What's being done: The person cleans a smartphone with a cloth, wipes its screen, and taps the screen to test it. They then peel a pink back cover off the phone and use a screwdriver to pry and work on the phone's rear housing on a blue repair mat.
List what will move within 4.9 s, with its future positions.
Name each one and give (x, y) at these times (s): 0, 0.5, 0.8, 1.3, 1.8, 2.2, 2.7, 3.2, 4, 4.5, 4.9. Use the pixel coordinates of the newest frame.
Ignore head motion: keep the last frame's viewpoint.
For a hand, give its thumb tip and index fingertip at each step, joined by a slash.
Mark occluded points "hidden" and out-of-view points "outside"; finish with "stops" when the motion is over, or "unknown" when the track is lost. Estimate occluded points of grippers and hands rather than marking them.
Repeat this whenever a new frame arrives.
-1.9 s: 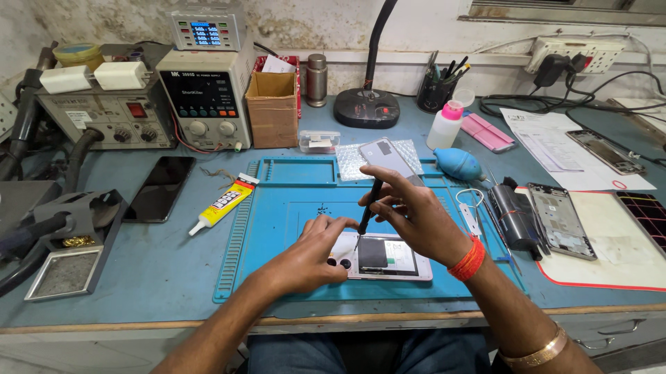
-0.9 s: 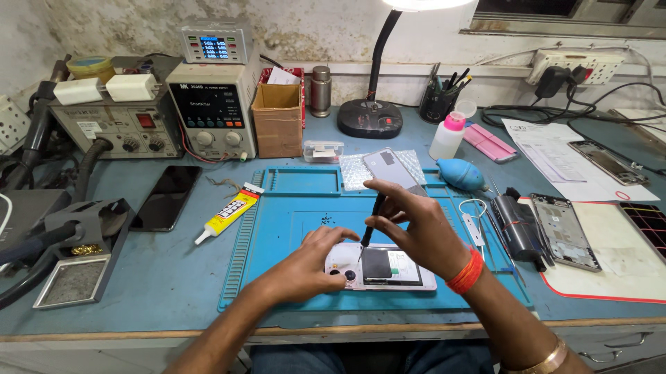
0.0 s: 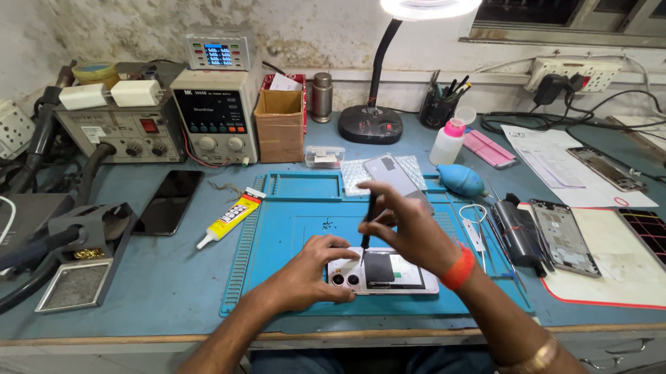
left hand: (349, 304)/(356, 261) (349, 304)/(355, 264) (349, 303)/(356, 264) (350, 304)/(358, 266) (350, 303)/(357, 265) (352, 303)/(358, 264) (341, 258)/(342, 236) (313, 228)/(315, 224) (333, 226)/(330, 210) (321, 230)/(322, 226) (318, 227)/(314, 224)
right hand: (361, 231)/(356, 186) (354, 240)/(344, 197) (359, 235)/(349, 197) (362, 230)/(354, 195) (359, 234)/(351, 197) (360, 235)/(349, 195) (359, 234)/(358, 192) (365, 234)/(366, 186) stops

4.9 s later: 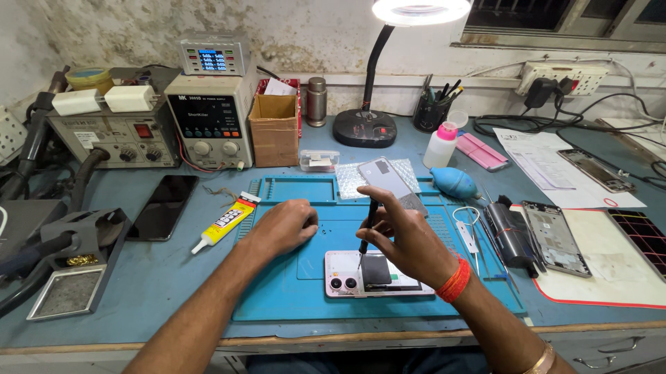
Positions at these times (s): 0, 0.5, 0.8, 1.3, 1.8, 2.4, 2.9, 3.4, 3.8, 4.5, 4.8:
black precision screwdriver: (368, 228) (370, 227) (372, 215) (372, 216) (373, 215) (376, 224) (382, 249) (375, 249) (379, 244) stops
left hand: (314, 230)/(310, 228) (320, 230)/(318, 222) (335, 252)/(339, 230) (344, 253)/(345, 227) (341, 255)/(344, 230) (351, 269)/(352, 241) (347, 299)/(365, 260) (347, 300)/(352, 246) (345, 304)/(346, 243) (347, 294)/(346, 239) (347, 292)/(345, 240)
right hand: (362, 236)/(361, 187) (362, 233)/(366, 185) (368, 221)/(379, 179) (369, 223)/(381, 182) (371, 218)/(387, 178) (378, 231)/(384, 185) (381, 258)/(381, 213) (373, 257)/(369, 212) (373, 248)/(371, 202) stops

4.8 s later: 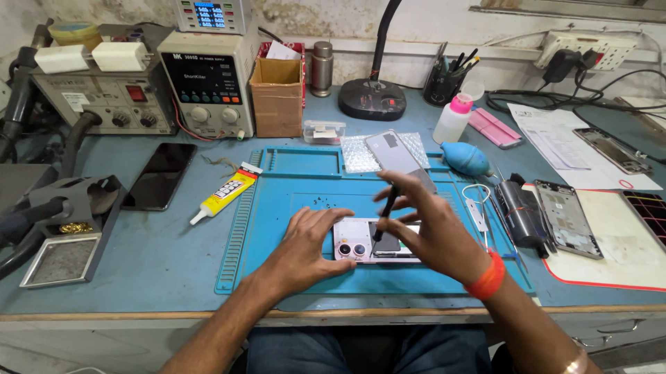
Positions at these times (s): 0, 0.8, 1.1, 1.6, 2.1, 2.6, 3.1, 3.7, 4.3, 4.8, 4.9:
black precision screwdriver: (384, 217) (383, 211) (380, 214) (373, 218) (377, 213) (370, 222) (376, 217) (387, 203) (391, 186) (380, 181) (380, 180)
left hand: (350, 268)/(349, 215) (345, 267)/(344, 218) (344, 252)/(338, 211) (294, 213)/(287, 204) (312, 207)/(307, 202) (313, 201)/(309, 198) (344, 232)/(343, 210) (360, 249)/(363, 215) (361, 234)/(359, 202) (343, 232)/(361, 190) (342, 233)/(360, 189)
right hand: (381, 223)/(378, 174) (377, 219)/(376, 174) (374, 222)/(371, 176) (369, 226)/(359, 178) (367, 221)/(371, 171) (364, 233)/(355, 187) (372, 226)/(369, 178) (379, 212)/(394, 160) (391, 191)/(403, 139) (372, 186)/(380, 142) (371, 187)/(379, 143)

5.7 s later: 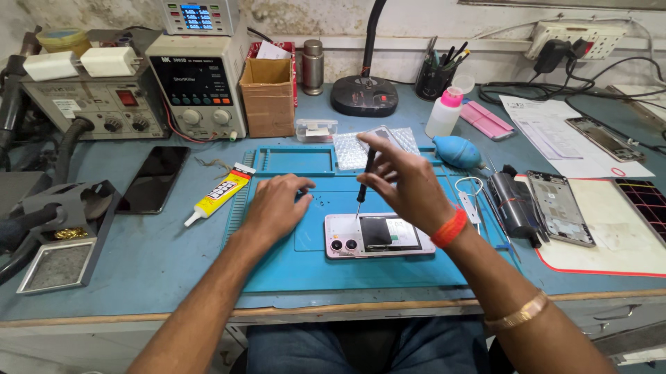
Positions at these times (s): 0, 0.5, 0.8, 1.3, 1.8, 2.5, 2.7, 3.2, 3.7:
black precision screwdriver: (365, 178) (363, 179) (361, 179) (360, 181) (366, 177) (364, 178) (362, 180) (376, 174) (380, 173)
left hand: (307, 197)/(311, 186) (317, 196)/(313, 195) (324, 191)/(321, 188) (343, 211)/(343, 193) (344, 214)/(347, 196) (347, 215)/(351, 198) (345, 218)/(349, 197) (349, 221)/(351, 192) (352, 220)/(351, 194)
right hand: (362, 179)/(357, 135) (366, 175)/(359, 135) (362, 173)/(356, 135) (359, 180)/(351, 138) (358, 183)/(357, 141) (358, 182)/(362, 139) (357, 185)/(353, 141) (370, 177)/(388, 130) (375, 177)/(394, 128)

